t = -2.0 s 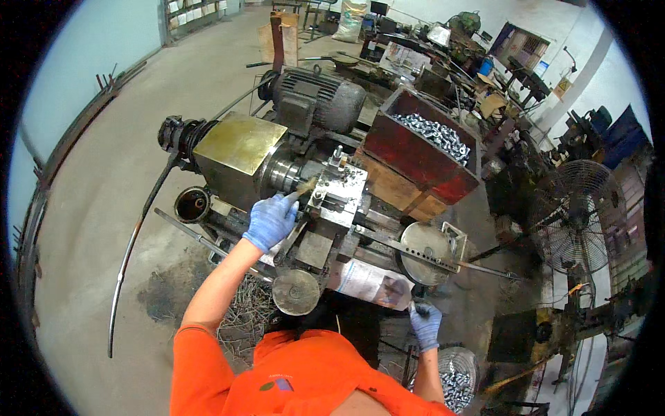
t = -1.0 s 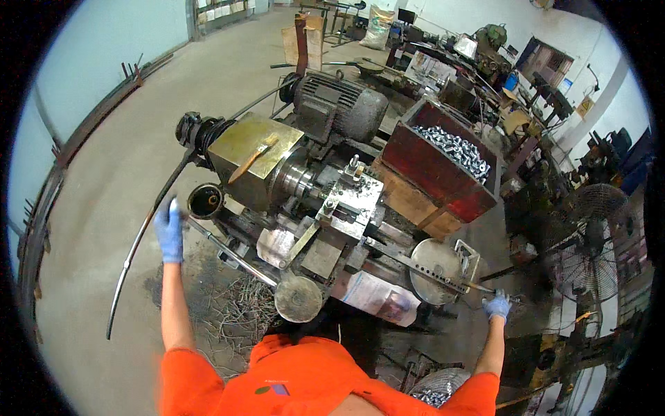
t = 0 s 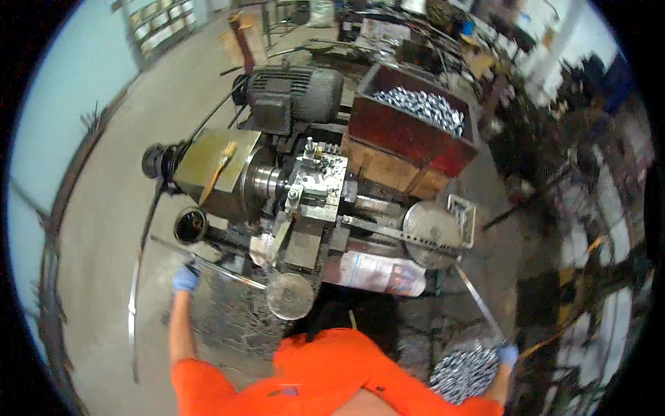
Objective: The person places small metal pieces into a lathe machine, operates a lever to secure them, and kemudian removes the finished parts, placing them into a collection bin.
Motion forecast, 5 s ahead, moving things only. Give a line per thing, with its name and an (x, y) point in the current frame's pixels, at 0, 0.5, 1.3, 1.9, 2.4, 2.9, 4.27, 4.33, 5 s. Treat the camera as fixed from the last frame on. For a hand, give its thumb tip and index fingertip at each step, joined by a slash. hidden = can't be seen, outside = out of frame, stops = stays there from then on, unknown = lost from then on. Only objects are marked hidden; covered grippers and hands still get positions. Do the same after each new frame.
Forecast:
straight steel feed lever: (482, 307) (478, 305) (479, 306) (477, 309) (476, 308) (476, 312) (472, 318) (472, 318) (475, 303)
left hand: (190, 265)/(187, 261) (183, 241)/(186, 249) stops
right hand: (495, 340)/(500, 341) (494, 351)/(498, 354) (493, 358)/(499, 361) (491, 360)/(497, 364) (490, 360)/(497, 364) (486, 364)/(493, 367) (482, 368)/(487, 374) (481, 369)/(486, 375) (477, 316)/(490, 313)

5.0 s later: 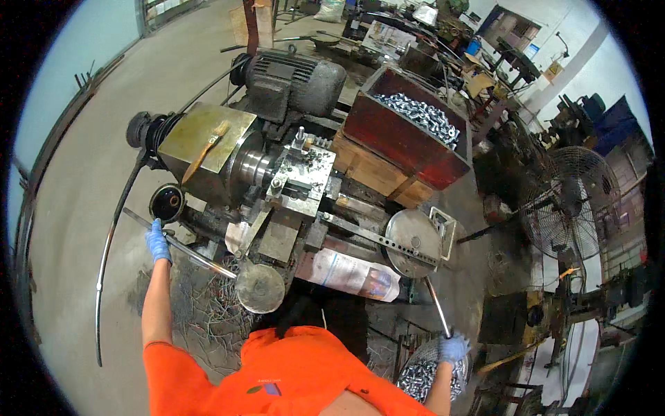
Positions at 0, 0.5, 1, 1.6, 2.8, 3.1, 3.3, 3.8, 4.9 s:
wooden-handled brush: (206, 151) (206, 151) (206, 151) (206, 151) (206, 151) (202, 143) (228, 175) (241, 187) hidden
straight steel feed lever: (444, 320) (473, 261) stops
small shiny metal piece: hidden (270, 173) (270, 173) (270, 173) (390, 98) hidden hidden hidden hidden
left hand: (157, 218)/(162, 224) (151, 224)/(160, 226) (205, 242)/(195, 245) (181, 255)/(176, 254) (150, 192)/(135, 171) (199, 165)/(193, 145) (225, 185)/(225, 172) (235, 198)/(236, 187) (133, 176)/(133, 176)
right hand: (444, 334)/(456, 332) (456, 266)/(475, 259) (421, 321)/(429, 325) (383, 231)/(391, 230) (353, 121)/(372, 109) (376, 207)/(392, 191) (385, 250)/(395, 239) (401, 266)/(408, 257) (432, 360)/(435, 370)

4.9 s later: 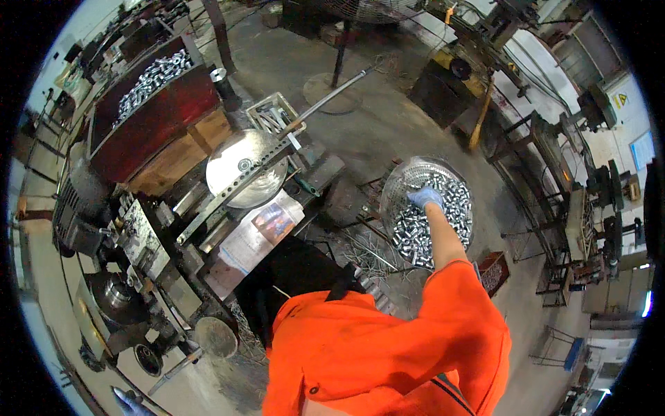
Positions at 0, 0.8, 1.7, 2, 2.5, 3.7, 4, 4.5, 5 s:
straight steel feed lever: (326, 99) (326, 99) (326, 99) (326, 99) (326, 99) (326, 99) (326, 106) (350, 97) (390, 150)
steel lathe tool carriage: (142, 239) (142, 239) (142, 239) (142, 239) (142, 239) (142, 239) (142, 239) (162, 218) (155, 232)
small shiny metal piece: (412, 198) (216, 272) (182, 314) (136, 271) (133, 265) (136, 265) (136, 265) (136, 265) hidden
left hand: (116, 390)/(118, 388) (190, 294)/(213, 286) (166, 336)/(167, 322) (173, 415)/(165, 415) outside (201, 348)/(198, 352) (189, 351)/(189, 351) (163, 386)/(169, 384) (159, 368)/(164, 366)
right hand: (409, 193)/(424, 195) (233, 295)/(221, 292) (170, 333)/(161, 314) (140, 297)/(139, 271) (135, 293)/(134, 274) (160, 226)/(167, 210) (279, 135)/(291, 129) (340, 110)/(346, 97) (438, 174)/(446, 171)

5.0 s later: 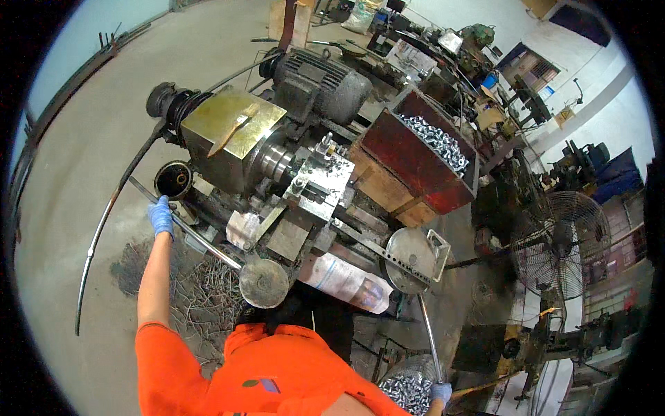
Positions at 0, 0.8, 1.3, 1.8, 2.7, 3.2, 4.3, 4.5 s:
straight steel feed lever: (431, 341) (429, 343) (426, 342) (425, 344) (422, 348) (417, 350) stops
right hand: (437, 383)/(441, 386) (432, 387)/(435, 391) (429, 388)/(433, 393) (427, 390)/(431, 394) (423, 394)/(426, 396) (420, 397)/(423, 398) stops

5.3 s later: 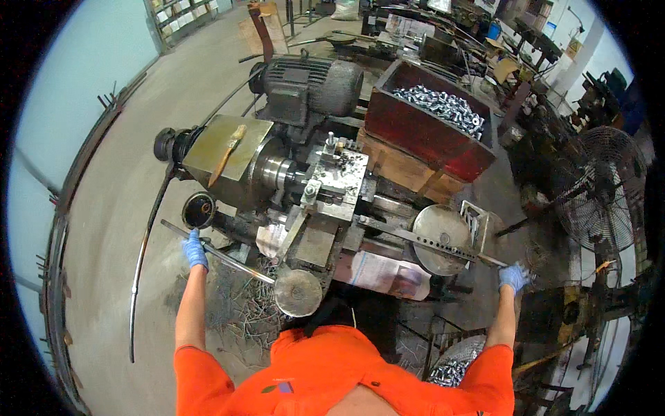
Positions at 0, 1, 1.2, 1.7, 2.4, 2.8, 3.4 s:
wooden-handled brush: (226, 155) (226, 155) (226, 155) (226, 155) (226, 155) (226, 161) (271, 204)
long chuck clamping lever: (139, 260) (139, 260) (139, 260) (154, 260) (150, 278) stops
small shiny metal piece: (298, 177) (298, 177) (298, 177) (287, 176) (388, 127) hidden hidden
left hand: (193, 229)/(196, 234) (236, 264)/(231, 262) (211, 254)/(208, 250) (154, 266)/(153, 275) (180, 220)/(165, 206) (230, 176)/(224, 162) (271, 206)/(269, 199)
right hand: (503, 268)/(519, 262) (450, 253)/(457, 251) (381, 215)/(393, 206) (272, 193)/(294, 186) (366, 135)/(385, 130) (437, 218)/(446, 206) (451, 265)/(455, 261)

